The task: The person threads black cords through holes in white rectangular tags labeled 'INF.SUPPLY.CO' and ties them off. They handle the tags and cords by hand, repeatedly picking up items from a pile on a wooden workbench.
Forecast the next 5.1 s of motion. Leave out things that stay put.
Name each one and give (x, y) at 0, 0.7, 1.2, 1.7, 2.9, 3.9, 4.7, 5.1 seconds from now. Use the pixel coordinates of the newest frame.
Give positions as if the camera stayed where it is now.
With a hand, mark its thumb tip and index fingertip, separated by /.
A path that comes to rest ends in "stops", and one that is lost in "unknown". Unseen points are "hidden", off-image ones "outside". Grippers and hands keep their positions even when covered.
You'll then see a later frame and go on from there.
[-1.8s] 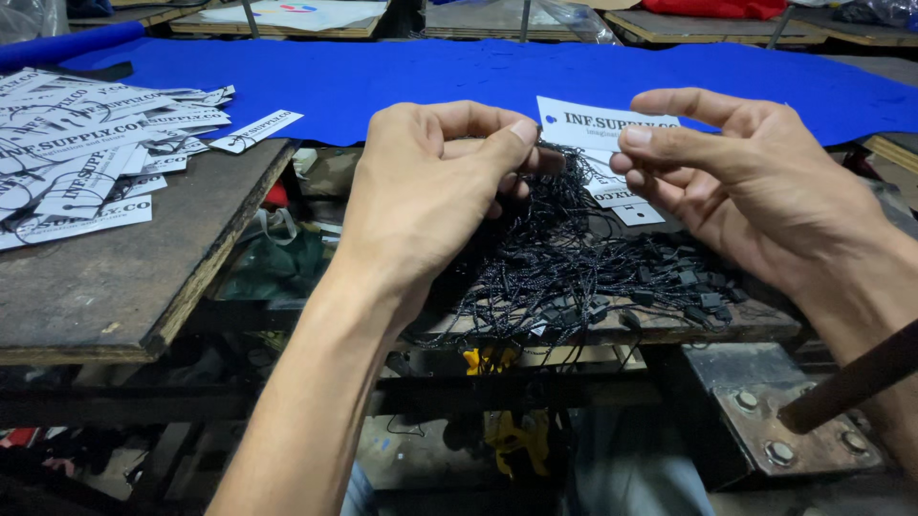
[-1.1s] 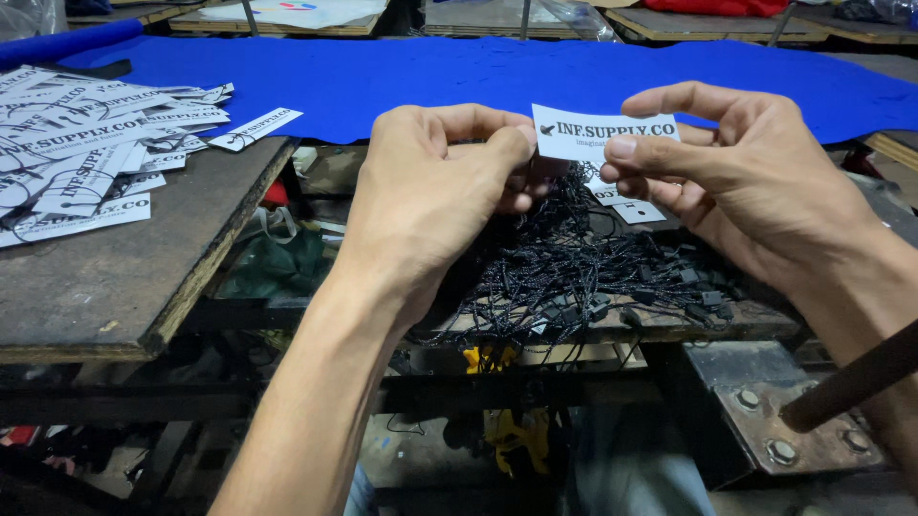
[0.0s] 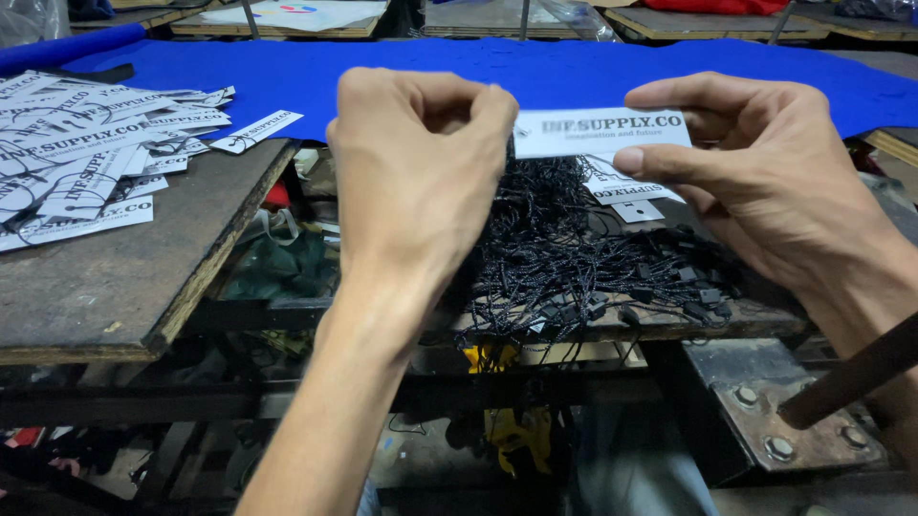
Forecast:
white INF.SUPPLY.CO tag: (600, 133) (607, 113) (584, 148) (576, 150) (586, 160) (587, 127) (468, 91) (434, 83)
thin black cord: (518, 132) (520, 79) (488, 135) (490, 149) (501, 168) (496, 144) (382, 191) (358, 197)
left hand: (498, 97)/(535, 130) (485, 0)/(519, 11) (467, 74)/(487, 82) (482, 89)/(496, 105) (496, 184)/(510, 209) (484, 171)/(503, 182) (383, 134)/(403, 156) (361, 150)/(372, 155)
right hand: (619, 166)/(622, 113) (629, 152)/(638, 98) (590, 182)/(602, 143) (589, 184)/(582, 145) (596, 190)/(594, 139) (597, 162)/(599, 109) (514, 199)/(498, 188) (559, 177)/(546, 173)

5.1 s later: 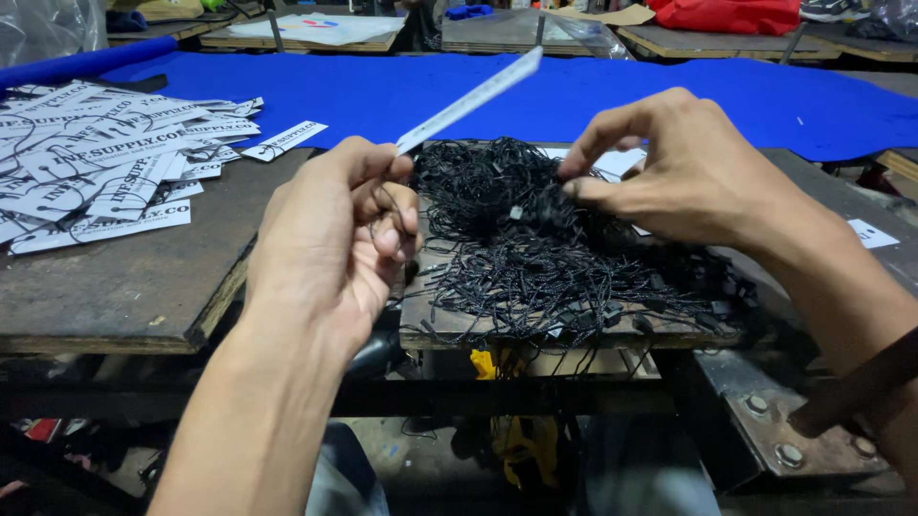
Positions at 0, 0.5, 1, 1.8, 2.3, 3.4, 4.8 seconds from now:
white INF.SUPPLY.CO tag: (468, 102) (531, 175) (561, 161) (569, 142) (576, 128) (585, 115) (588, 170)
thin black cord: (393, 205) (465, 222) (488, 159) (522, 160) (486, 131) (537, 150) (507, 145)
left hand: (397, 161)/(407, 166) (453, 159)/(477, 198) (495, 161)/(500, 192) (532, 197)/(533, 200) (519, 182)/(519, 187) (545, 200)/(557, 203) (473, 197)/(510, 170)
right hand: (578, 189)/(565, 186) (564, 216)/(546, 158) (575, 191)/(569, 163) (616, 167)/(589, 147) (628, 165)/(602, 146) (629, 149)/(618, 130) (608, 209)/(596, 165)

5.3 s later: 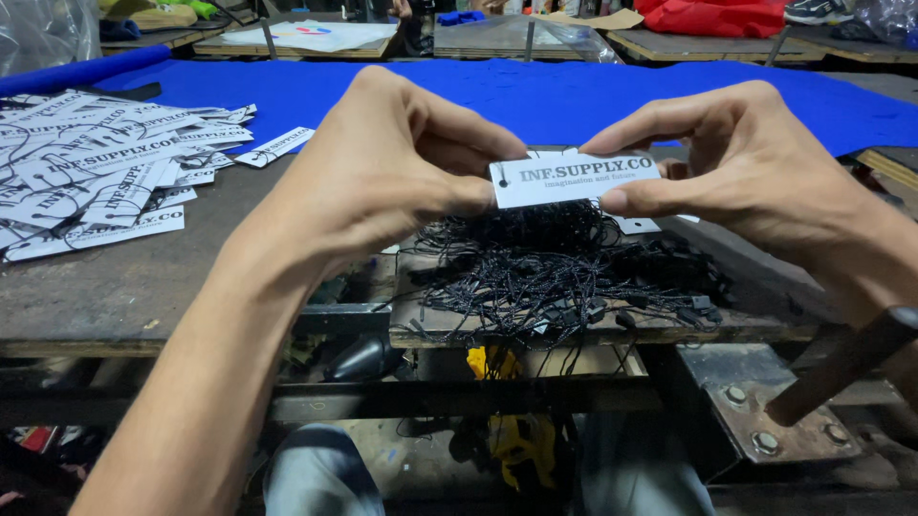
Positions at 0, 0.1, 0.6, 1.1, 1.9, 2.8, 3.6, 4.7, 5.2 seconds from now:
white INF.SUPPLY.CO tag: (575, 179) (580, 180) (573, 171) (565, 161) (567, 175) (567, 226) (565, 188) (551, 177) (554, 172)
thin black cord: (501, 172) (499, 183) (499, 183) (501, 169) (510, 190) (501, 253) (495, 183) (500, 174) (506, 170)
left hand: (498, 203)/(529, 160) (495, 202)/(512, 168) (506, 203)/(499, 215) (518, 202)/(520, 213) (519, 219)/(523, 198) (501, 219)/(511, 186) (499, 182)/(488, 167) (528, 225)/(517, 226) (539, 230)/(528, 238)
right hand: (595, 210)/(582, 170) (601, 211)/(588, 171) (588, 200)/(586, 161) (580, 196)/(580, 151) (611, 201)/(587, 170) (606, 252)/(579, 205) (589, 225)/(588, 168) (573, 213)/(570, 160) (574, 205)/(565, 164)

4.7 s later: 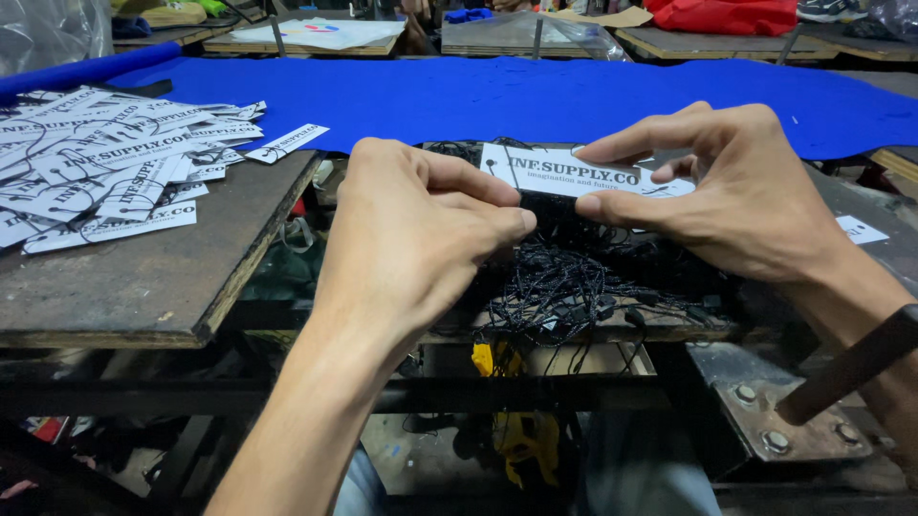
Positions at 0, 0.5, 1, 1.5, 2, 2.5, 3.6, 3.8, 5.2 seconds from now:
white INF.SUPPLY.CO tag: (561, 173) (564, 168) (570, 163) (565, 213) (565, 235) (568, 213) (569, 155) (566, 145) (129, 125)
thin black cord: (511, 169) (516, 165) (526, 161) (512, 217) (507, 246) (510, 226) (517, 152) (516, 137) hidden
left hand: (538, 220)/(527, 221) (549, 226)/(538, 233) (541, 241)/(539, 219) (506, 224)/(511, 202) (502, 208)/(512, 209) (473, 181)/(519, 205) (537, 189)/(509, 177) (538, 159)/(475, 138) (83, 129)/(117, 110)
right hand: (583, 210)/(579, 156) (583, 201)/(575, 160) (604, 202)/(582, 169) (598, 243)/(576, 201) (595, 267)/(567, 207) (587, 247)/(574, 189) (581, 189)/(586, 137) (592, 183)/(587, 134) (598, 193)/(597, 164)

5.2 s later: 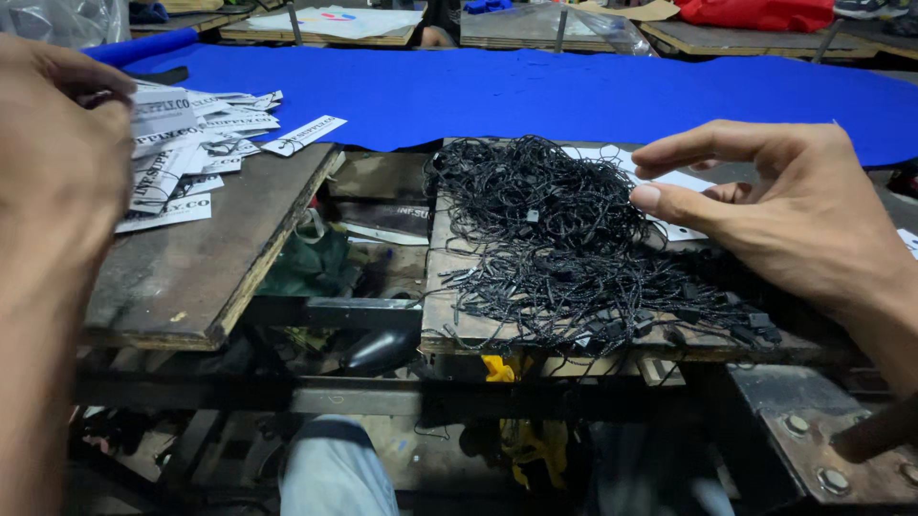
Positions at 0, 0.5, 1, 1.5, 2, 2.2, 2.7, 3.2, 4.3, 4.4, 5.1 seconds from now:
left hand: (97, 115)/(131, 96) (170, 136)/(142, 115) (224, 110)/(219, 112) (423, 145)/(431, 150) (525, 158)/(527, 169) (542, 150)/(529, 142) (577, 116)/(569, 145) (542, 181)/(544, 190) (516, 176)/(528, 186) (521, 178)/(533, 185) (639, 214)/(651, 186)
right hand: (635, 198)/(635, 167) (651, 172)/(645, 169) (672, 163)/(667, 158) (684, 170)/(675, 165) (689, 182)/(678, 174) (705, 186)/(692, 172) (679, 196)/(674, 187) (599, 170)/(587, 172) (650, 164)/(648, 175) (657, 154)/(654, 147) (663, 187)/(651, 160)

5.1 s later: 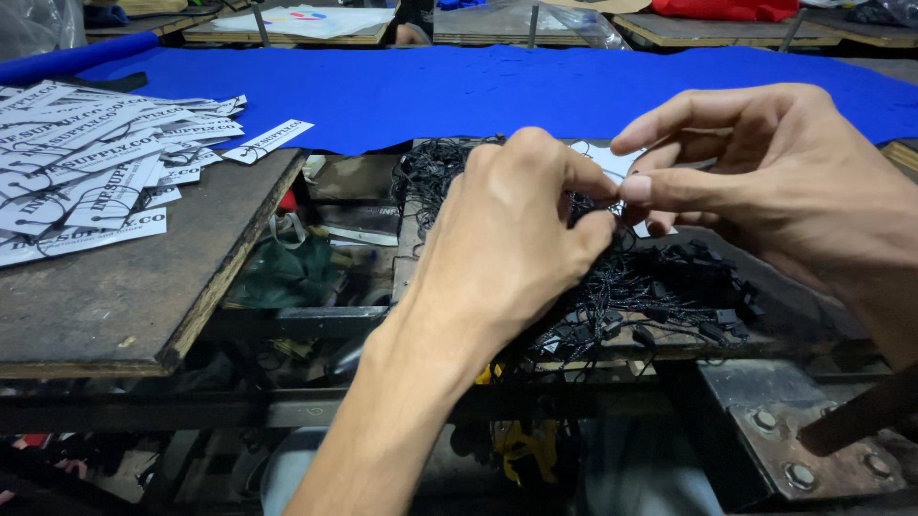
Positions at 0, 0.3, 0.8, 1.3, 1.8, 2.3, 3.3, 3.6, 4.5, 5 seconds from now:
thin black cord: (620, 205) (606, 197) (604, 179) (583, 195) (560, 196) (584, 202) (608, 191) (587, 168) (552, 157) (552, 155)
white INF.SUPPLY.CO tag: hidden hidden hidden hidden hidden hidden (731, 200) (707, 191) (658, 174) (647, 173)
left hand: (603, 218)/(615, 188) (572, 188)/(581, 194) (517, 188)/(529, 198) (473, 220)/(462, 247) (446, 218)/(414, 251) (509, 182)/(523, 191) (587, 178)/(613, 181) (566, 163)/(593, 172) (535, 149)/(555, 150) (537, 144)/(560, 151)
right hand: (627, 189)/(615, 160) (634, 190)/(624, 162) (648, 179)/(643, 154) (650, 174)/(652, 161) (637, 199)/(649, 172) (633, 197)/(652, 175) (685, 166)/(699, 157) (673, 203)/(675, 188) (676, 201)/(701, 191) (672, 190)/(685, 190)

